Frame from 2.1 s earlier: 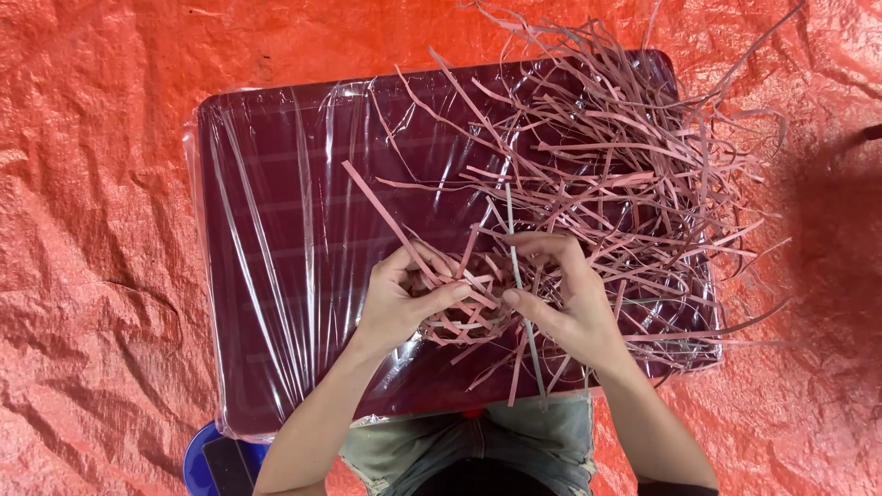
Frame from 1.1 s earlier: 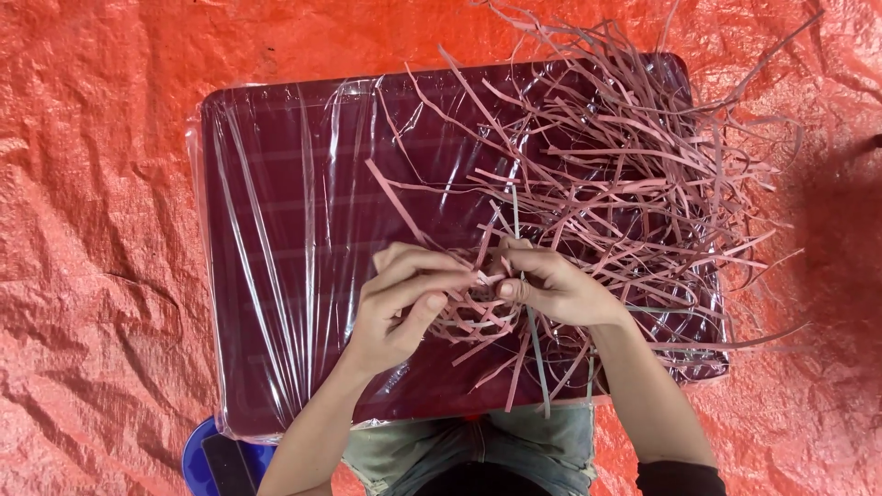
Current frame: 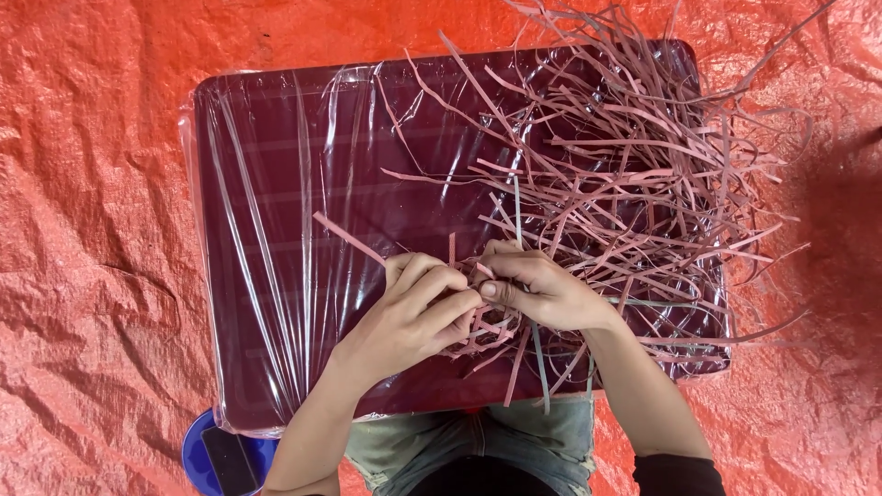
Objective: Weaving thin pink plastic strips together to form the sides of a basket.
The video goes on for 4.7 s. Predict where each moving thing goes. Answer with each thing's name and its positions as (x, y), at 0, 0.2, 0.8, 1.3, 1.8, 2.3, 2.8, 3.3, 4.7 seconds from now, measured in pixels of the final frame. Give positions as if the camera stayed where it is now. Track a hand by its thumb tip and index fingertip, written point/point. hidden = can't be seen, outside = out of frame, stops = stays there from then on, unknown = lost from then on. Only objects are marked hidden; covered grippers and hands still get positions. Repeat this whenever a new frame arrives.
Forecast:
small woven pink basket: (478, 306) (474, 308) (469, 310) (478, 289) (480, 276) (481, 279) (482, 279) (489, 283) (462, 303)
left hand: (469, 299)/(475, 307) (467, 299)/(471, 313) (460, 307)/(462, 314) (499, 343)/(489, 271) (497, 317)/(484, 238) (494, 314)/(498, 254) (495, 311)/(502, 254) (501, 334)/(450, 230) (468, 296)/(465, 259)
right hand: (478, 285)/(490, 306) (475, 289)/(486, 309) (474, 302)/(482, 308) (501, 273)/(492, 274) (509, 262)/(503, 260) (506, 248)/(509, 270) (505, 247)/(509, 267) (532, 265)/(537, 277) (490, 291)/(496, 288)

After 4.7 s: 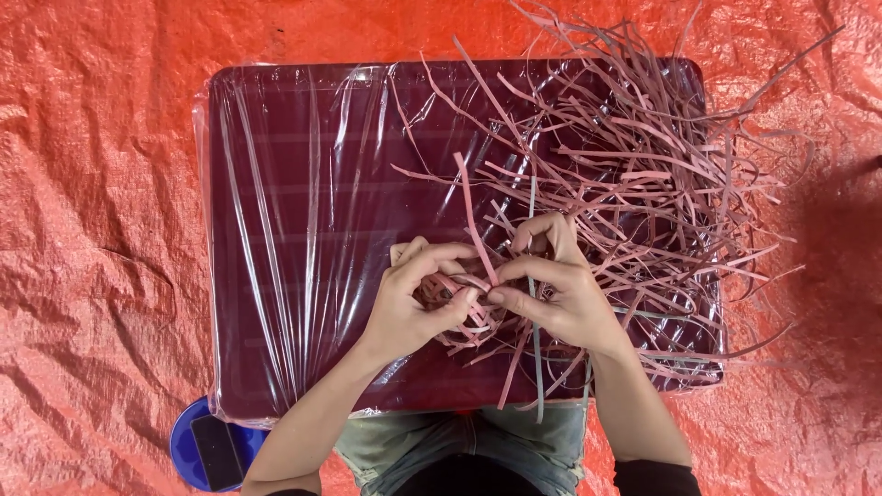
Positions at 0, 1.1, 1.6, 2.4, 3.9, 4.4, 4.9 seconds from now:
small woven pink basket: (464, 300) (476, 297) (474, 301) (469, 295) (471, 294) (487, 299) (486, 303)
left hand: (471, 294)/(469, 258) (496, 334)/(499, 268) (495, 337)/(502, 286) (475, 316)/(466, 294) (479, 355)/(486, 273) (502, 340)/(501, 278) (476, 305)/(483, 279)
right hand: (493, 291)/(498, 288) (499, 288)/(503, 277) (500, 292)/(505, 284) (503, 312)/(506, 305) (512, 294)/(518, 289) (515, 303)/(515, 278) (504, 320)/(510, 299)

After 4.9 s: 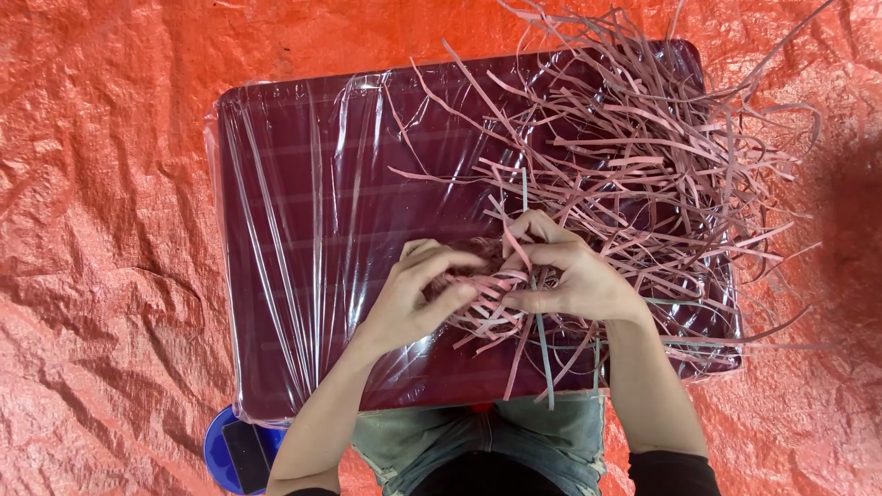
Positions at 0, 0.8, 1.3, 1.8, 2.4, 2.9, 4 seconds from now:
left hand: (474, 291)/(482, 266) (481, 303)/(472, 297) (480, 302)/(473, 297) (479, 300)/(475, 288) (478, 287)/(472, 281) (476, 284)/(468, 284) (476, 289)/(474, 280)
right hand: (504, 305)/(509, 284) (495, 266)/(489, 241) (496, 246)/(466, 237) (514, 257)/(500, 288) (493, 289)/(497, 275) (487, 288)/(497, 269) (510, 244)/(498, 259)

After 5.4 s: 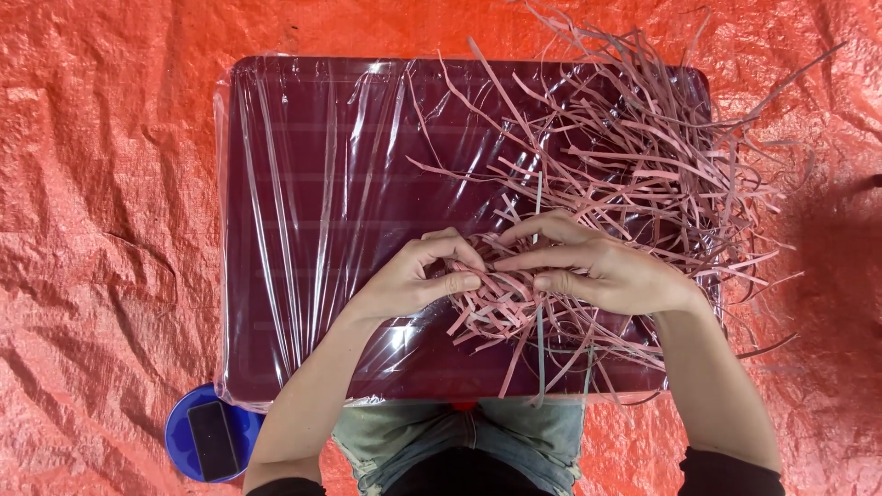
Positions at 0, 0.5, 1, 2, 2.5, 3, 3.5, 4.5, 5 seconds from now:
left hand: (479, 284)/(486, 275) (482, 277)/(487, 259) (515, 327)/(509, 232) (508, 325)/(517, 261) (493, 291)/(488, 278) (491, 292)/(480, 282) (492, 291)/(479, 282) (490, 290)/(477, 281) (495, 294)/(481, 289)
right hand: (535, 282)/(502, 271) (531, 275)/(511, 259) (539, 268)/(520, 262) (526, 268)/(512, 255) (510, 302)/(499, 265) (550, 274)/(545, 255) (538, 286)/(546, 276) (522, 276)/(521, 275) (511, 259)/(496, 246)

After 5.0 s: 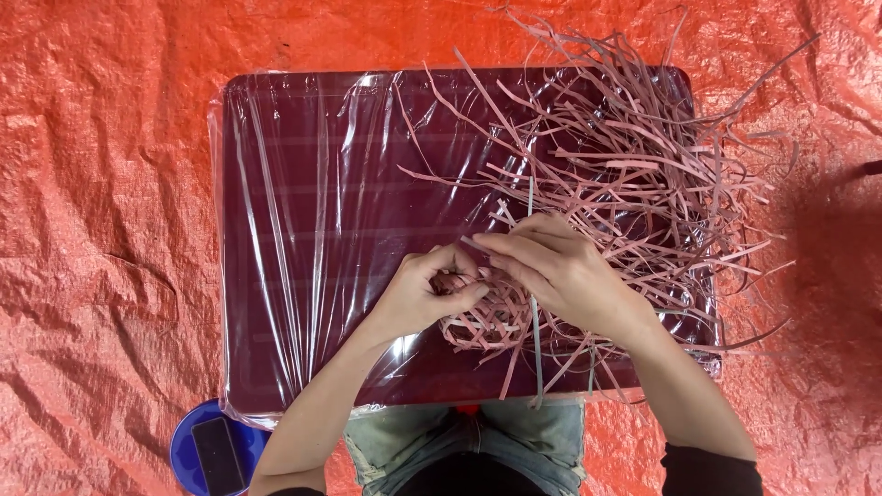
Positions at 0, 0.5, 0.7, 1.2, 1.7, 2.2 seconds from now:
right hand: (500, 256)/(485, 244) (519, 266)/(502, 276) (518, 269)/(507, 287) (503, 296)/(496, 279) (494, 294)/(492, 282) (487, 293)/(480, 252)

